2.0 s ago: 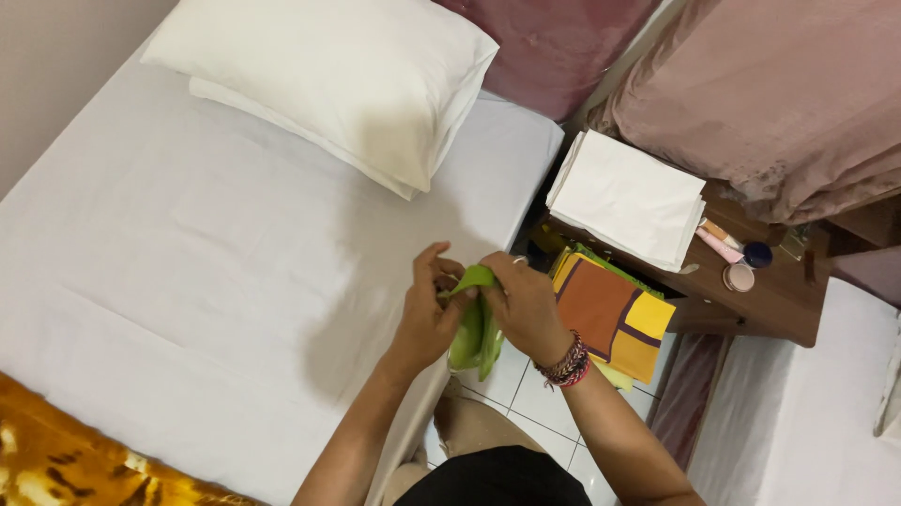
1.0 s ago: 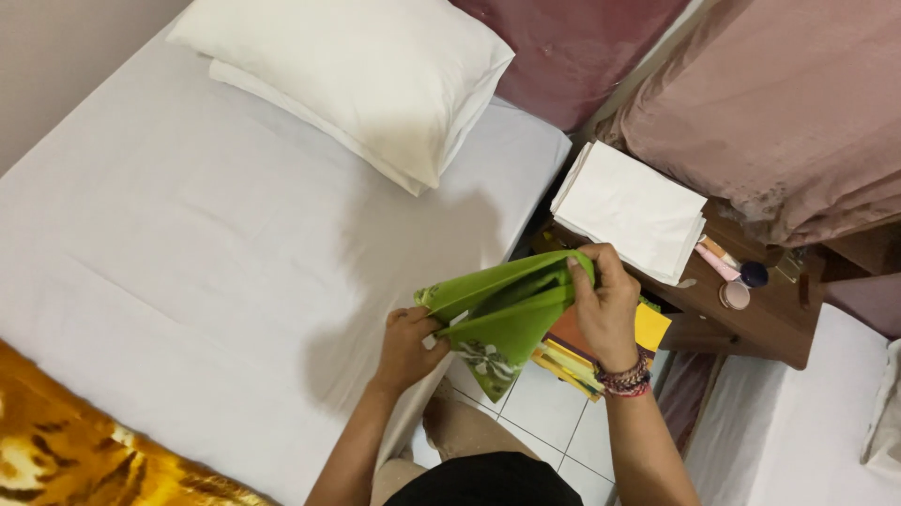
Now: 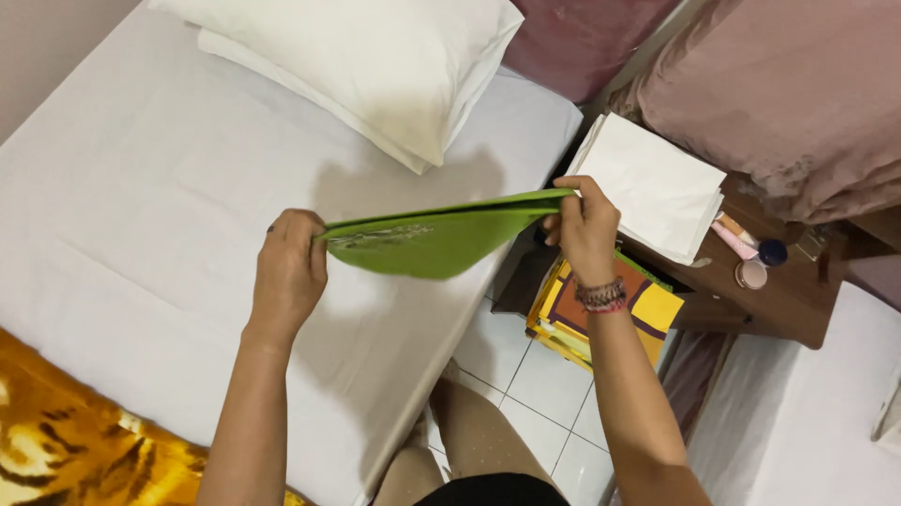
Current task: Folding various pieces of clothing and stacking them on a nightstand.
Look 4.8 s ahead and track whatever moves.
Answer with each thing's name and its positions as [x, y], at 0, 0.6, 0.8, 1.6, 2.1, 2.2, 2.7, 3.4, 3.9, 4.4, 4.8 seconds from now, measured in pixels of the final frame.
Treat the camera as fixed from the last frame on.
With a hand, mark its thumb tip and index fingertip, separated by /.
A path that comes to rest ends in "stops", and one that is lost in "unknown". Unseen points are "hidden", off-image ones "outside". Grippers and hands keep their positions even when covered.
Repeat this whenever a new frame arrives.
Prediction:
green floral pillowcase: [439, 239] [405, 353] [417, 305] [384, 321] [385, 305] [382, 305] [390, 280] stops
left hand: [324, 238]/[321, 235] [319, 282]/[319, 278] [316, 257]/[314, 242] [325, 408]/[332, 391] [387, 256]/[384, 235] [381, 250]/[377, 228] [354, 221]/[358, 219] [375, 341]/[360, 311] [352, 381]/[362, 362] [332, 279]/[326, 265] [334, 252]/[324, 240]
right hand: [568, 198]/[554, 190] [527, 290]/[518, 280] [538, 280]/[533, 262] [443, 384]/[444, 383] [427, 243]/[426, 231] [429, 250]/[430, 241] [448, 223]/[447, 213] [426, 335]/[431, 305] [453, 362]/[442, 347] [455, 272]/[457, 270] [455, 239]/[456, 247]

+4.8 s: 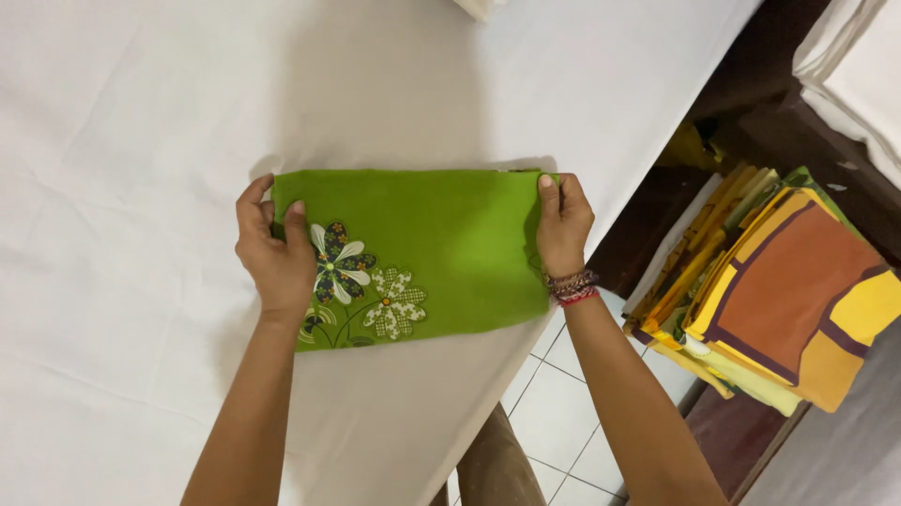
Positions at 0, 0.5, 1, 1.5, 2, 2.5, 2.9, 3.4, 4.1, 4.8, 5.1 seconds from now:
green floral pillowcase: [415, 256] [411, 258] [409, 248] [755, 386] [818, 314] [844, 315] [828, 314] [808, 320] [807, 318] [829, 354] [829, 354]
left hand: [298, 207]/[273, 180] [375, 255]/[351, 210] [329, 292]/[291, 290] [637, 368]/[620, 342] [748, 298]/[737, 268] [788, 302]/[794, 263] [800, 289]/[798, 240] [775, 307]/[769, 261] [776, 328]/[759, 271] unknown
right hand: [544, 177]/[541, 190] [466, 239]/[466, 191] [512, 269]/[530, 261] [804, 443]/[802, 441] [828, 366]/[823, 364] [840, 366]/[842, 363] [803, 314]/[839, 286] [792, 327]/[825, 303] [781, 329]/[813, 301] outside outside

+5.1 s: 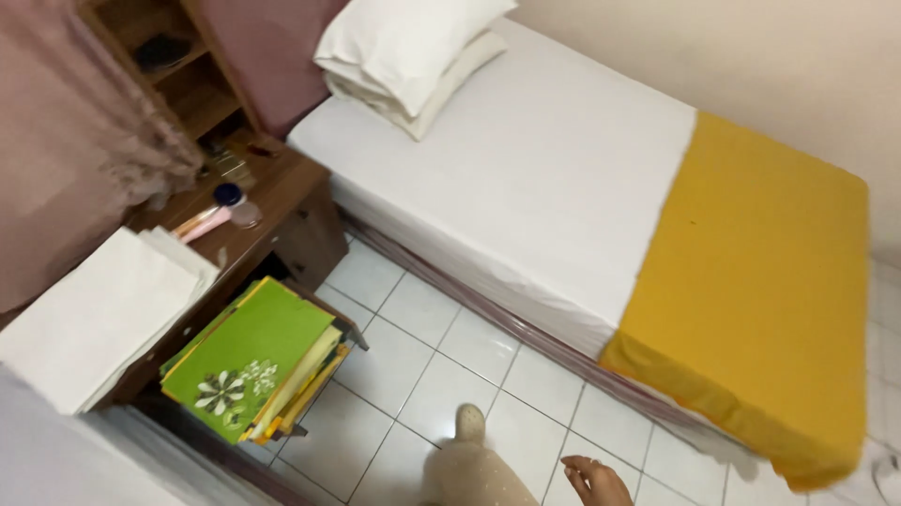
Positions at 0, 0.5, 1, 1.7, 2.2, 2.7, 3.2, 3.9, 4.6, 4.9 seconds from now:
right hand: [569, 468]/[565, 461] outside outside outside unknown

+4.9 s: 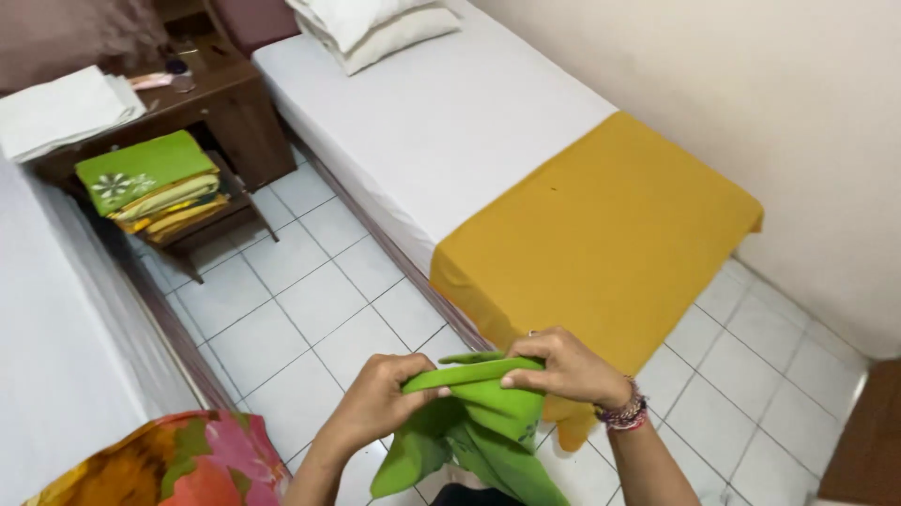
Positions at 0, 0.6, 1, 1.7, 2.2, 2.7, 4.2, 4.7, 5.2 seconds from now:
green floral pillowcase: [472, 422] [397, 320] [268, 321] [102, 324] [32, 249] [4, 227] outside outside outside
left hand: [443, 387]/[436, 383] [342, 376]/[335, 363] [198, 317]/[201, 299] [12, 278]/outside outside outside outside outside outside
right hand: [502, 374]/[505, 364] [430, 220]/[422, 216] [214, 242]/[210, 269] [21, 272]/outside outside [16, 167]/[5, 168] outside outside outside

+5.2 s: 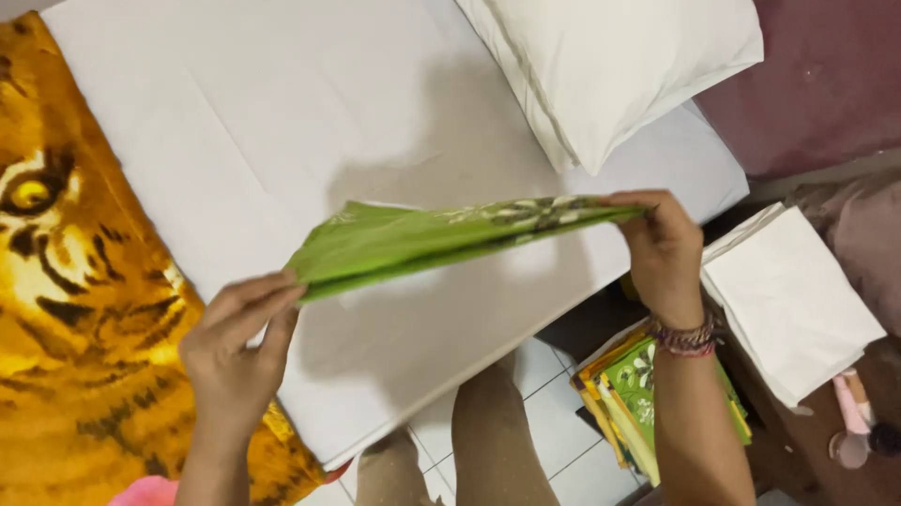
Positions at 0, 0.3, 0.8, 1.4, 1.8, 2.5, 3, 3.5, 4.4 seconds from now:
green floral pillowcase: [443, 242] [441, 253] [467, 331] [445, 283] [442, 277] [443, 281] [443, 281] [443, 281] [550, 374]
left hand: [297, 311]/[302, 291] [399, 383]/[400, 375] [454, 453]/[457, 444] [380, 290]/[358, 278] [408, 283]/[382, 270] [409, 338]/[398, 339] [401, 333]/[379, 326] [425, 281]/[400, 263] [490, 379]/[485, 378]
right hand: [615, 221]/[612, 210] [567, 296]/[560, 287] [580, 352]/[572, 349] [500, 230]/[499, 230] [506, 237]/[507, 231] [460, 285]/[455, 258] [451, 284]/[445, 257] [467, 269]/[461, 243] [625, 404]/[623, 408]

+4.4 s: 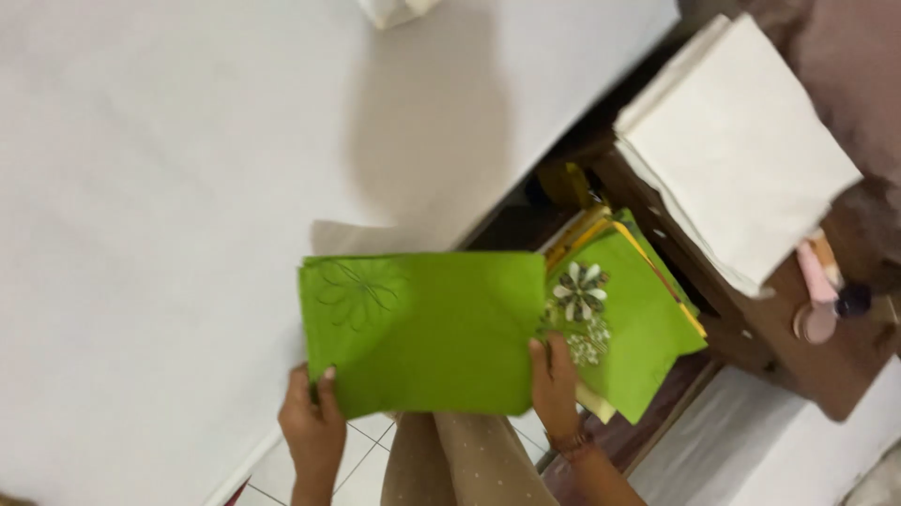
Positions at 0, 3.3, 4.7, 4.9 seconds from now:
right hand: [534, 341]/[533, 345] outside outside unknown

